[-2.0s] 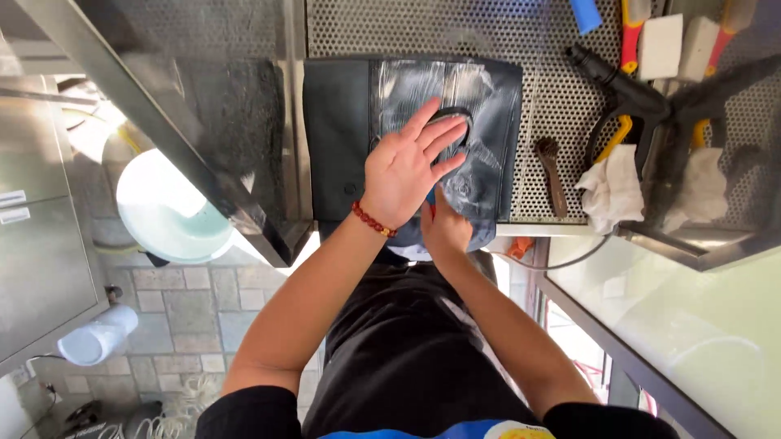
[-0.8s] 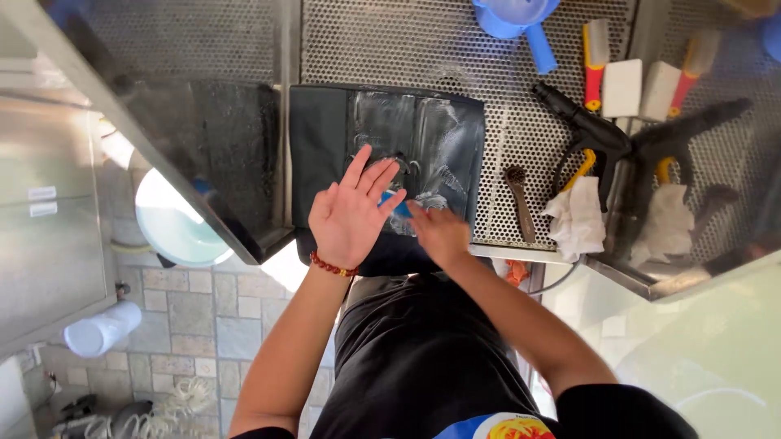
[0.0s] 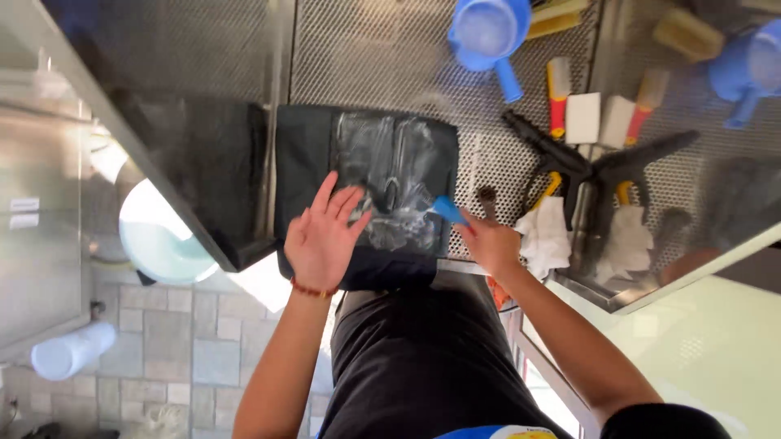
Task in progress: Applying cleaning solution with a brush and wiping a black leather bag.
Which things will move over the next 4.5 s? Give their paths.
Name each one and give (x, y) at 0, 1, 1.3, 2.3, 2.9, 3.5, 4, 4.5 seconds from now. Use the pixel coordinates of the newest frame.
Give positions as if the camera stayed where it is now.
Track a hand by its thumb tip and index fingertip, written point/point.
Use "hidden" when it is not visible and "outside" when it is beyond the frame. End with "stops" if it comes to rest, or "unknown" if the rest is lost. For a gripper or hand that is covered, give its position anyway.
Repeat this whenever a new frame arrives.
black leather bag: (366, 193) (354, 192) (353, 189) (348, 178) (352, 181) (347, 186) (354, 182) (348, 189)
blue and red brush: (458, 219) (498, 166) stops
white cloth: (544, 237) (432, 245) (402, 224) (345, 200) (336, 230) (338, 222) (400, 238) (345, 168)
left hand: (308, 209)/(337, 175) (343, 238)/(330, 222) (354, 218)/(344, 203) (342, 223)/(331, 210) (341, 269)/(328, 258) (355, 279)/(341, 267) (336, 272)/(326, 258) (357, 288)/(351, 279)
right hand: (456, 222)/(462, 202) (443, 249)/(445, 230) (401, 244)/(399, 218) (350, 228)/(347, 209) (336, 243)/(330, 230) (341, 239)/(329, 226) (414, 241)/(393, 233) (365, 188)/(344, 182)

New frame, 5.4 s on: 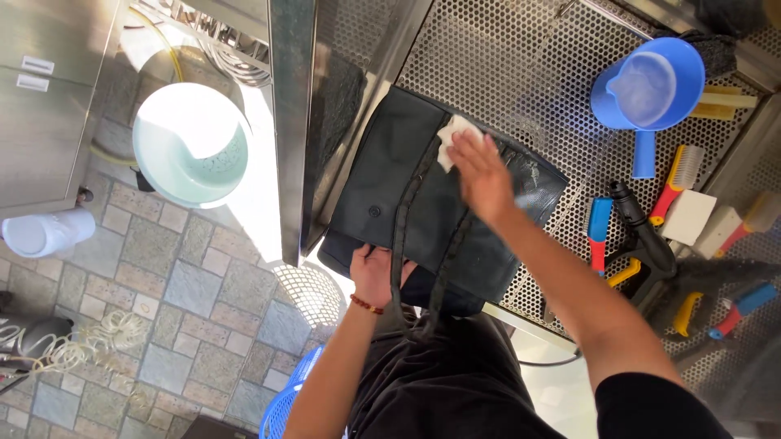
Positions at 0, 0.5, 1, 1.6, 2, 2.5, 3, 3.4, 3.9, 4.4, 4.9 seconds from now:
black leather bag: (439, 205) (442, 208) (434, 211) (426, 208) (434, 212) (457, 224) (457, 224) (457, 224) (457, 224) (457, 224) (440, 232)
white cloth: (459, 141) (444, 175) (467, 130) (417, 205) (485, 235) (475, 279) (492, 279) (488, 315) (511, 322) (455, 310) (501, 155)
left hand: (376, 246)/(398, 244) (412, 220)/(429, 215) (430, 215)/(433, 211) (405, 226)/(417, 220) (374, 257)/(389, 253) (469, 259)/(468, 234) (475, 278)/(482, 255) (475, 298)/(473, 265) (446, 300)/(438, 247) (460, 296)/(456, 251) (386, 255)/(376, 259)
right hand: (463, 177)/(445, 156) (461, 200)/(445, 185) (468, 159)/(459, 149) (433, 222)/(420, 205) (501, 225)/(485, 208) (512, 271)/(500, 238) (566, 270)/(548, 245) (526, 303)/(505, 284) (540, 315)/(533, 285) (467, 300)/(473, 274) (474, 167)/(477, 141)

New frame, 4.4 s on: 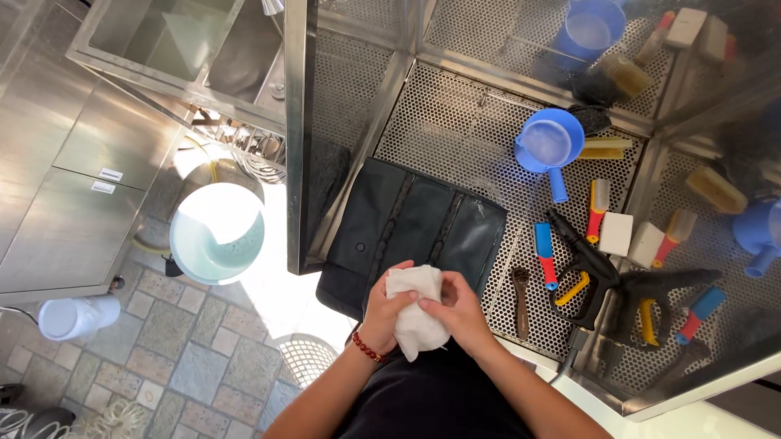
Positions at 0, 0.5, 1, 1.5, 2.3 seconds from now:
black leather bag: (412, 248) (416, 276) (410, 270) (413, 273) (417, 276)
white cloth: (416, 310) (447, 201) (436, 207) (470, 216) (450, 267)
left hand: (416, 291)/(414, 265) (369, 296)/(362, 304) (362, 293)/(375, 295) (361, 293)/(372, 296) (363, 303)/(371, 301)
right hand: (424, 299)/(428, 281) (429, 212)/(427, 192) (441, 223)/(421, 204) (474, 233)/(454, 213) (450, 271)/(434, 250)

